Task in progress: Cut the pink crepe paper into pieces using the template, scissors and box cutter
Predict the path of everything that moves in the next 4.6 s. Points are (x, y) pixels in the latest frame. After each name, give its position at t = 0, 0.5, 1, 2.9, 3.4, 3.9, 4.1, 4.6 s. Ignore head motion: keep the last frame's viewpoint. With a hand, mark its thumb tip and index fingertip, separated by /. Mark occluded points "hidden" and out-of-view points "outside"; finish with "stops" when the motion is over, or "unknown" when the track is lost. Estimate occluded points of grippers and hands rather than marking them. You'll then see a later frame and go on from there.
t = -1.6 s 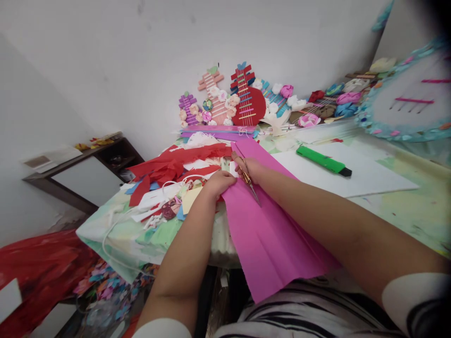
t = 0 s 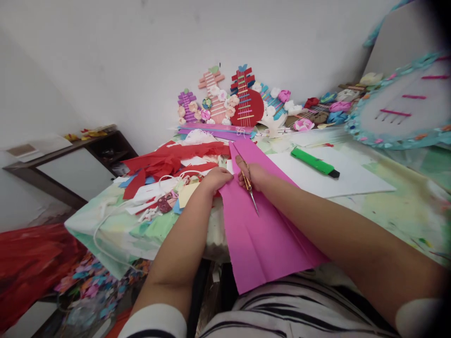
gold-handled scissors: (248, 186) (249, 185) (247, 185) hidden (252, 193) (253, 196) stops

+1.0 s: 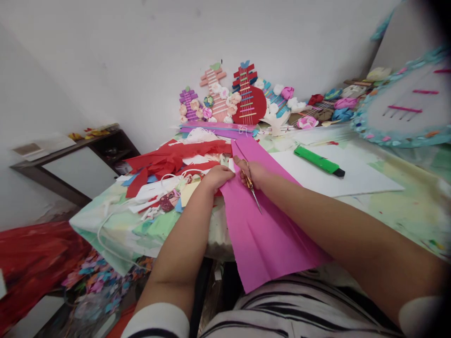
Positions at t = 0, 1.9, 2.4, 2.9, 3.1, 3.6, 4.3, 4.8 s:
gold-handled scissors: (249, 184) hidden (254, 192) (255, 195) (256, 196) (255, 196) (253, 195) (251, 194)

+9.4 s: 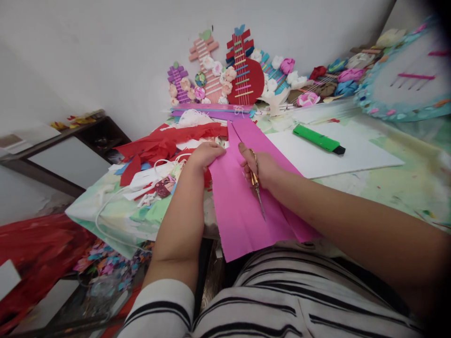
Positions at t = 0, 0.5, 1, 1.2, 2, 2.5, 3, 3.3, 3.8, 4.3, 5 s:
pink crepe paper sheet: (269, 201) (270, 201) (272, 203) (279, 203) (281, 204) (281, 205) (284, 207) stops
left hand: (226, 153)/(224, 155) (225, 152)/(224, 153) (224, 152)/(223, 153) (224, 152)/(223, 153) (222, 152)/(221, 152) (220, 151)/(220, 152) (220, 151)/(219, 151) (219, 151)/(219, 151) stops
right hand: (238, 143)/(243, 164) (239, 143)/(244, 163) (242, 142)/(246, 160) (244, 138)/(245, 161) (242, 135)/(246, 158) (238, 142)/(243, 162) (243, 145)/(248, 162) (244, 144)/(248, 162) (242, 145)/(245, 163) (241, 149)/(244, 163) (243, 149)/(248, 165)

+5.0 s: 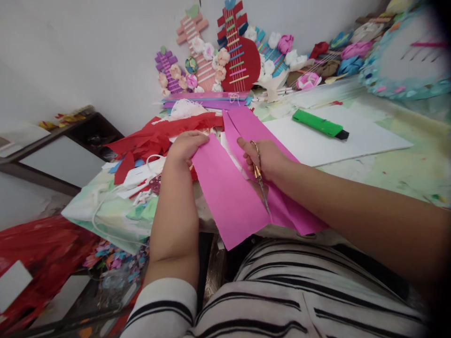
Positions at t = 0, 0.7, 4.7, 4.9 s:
pink crepe paper sheet: (286, 201) (286, 201) (271, 190) (273, 184)
narrow pink crepe paper strip: (229, 193) (227, 192) (262, 106) (262, 106)
gold-handled scissors: (258, 174) (258, 177) hidden outside
left hand: (211, 140)/(210, 141) (209, 139)/(209, 141) (256, 106)/(253, 102) (252, 105)/(247, 103)

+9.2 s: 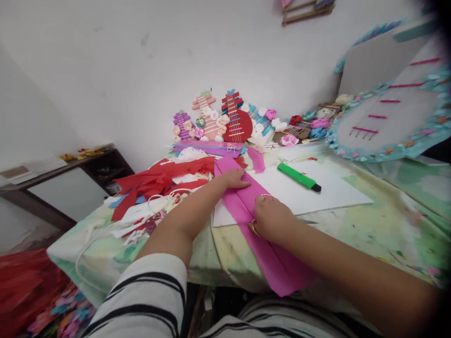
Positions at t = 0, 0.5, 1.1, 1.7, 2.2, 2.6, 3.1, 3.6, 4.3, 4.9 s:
pink crepe paper sheet: (252, 208) (286, 208) (305, 190) (292, 172) (282, 203) (278, 205) (280, 200) (276, 197) (258, 181) (255, 188)
gold-handled scissors: (256, 225) (298, 196) (343, 173) (346, 150) (349, 144) (352, 139) (354, 133) (369, 176) (349, 172) (314, 157)
green box cutter: (299, 177) (299, 177) (299, 177) (299, 177) (299, 177) (313, 157) (332, 129) (350, 170) (343, 163) (335, 164)
left hand: (250, 185)/(245, 174) (260, 187)/(249, 177) (251, 201)/(246, 196) (246, 185)/(240, 174) (256, 219)/(250, 194) (264, 218)/(263, 195) (270, 219)/(265, 212) (257, 207)/(258, 208) (239, 189)/(246, 185) (230, 175)/(227, 182)
right hand: (254, 221)/(259, 210) (297, 193)/(299, 190) (338, 172)/(347, 170) (342, 153)/(343, 148) unknown

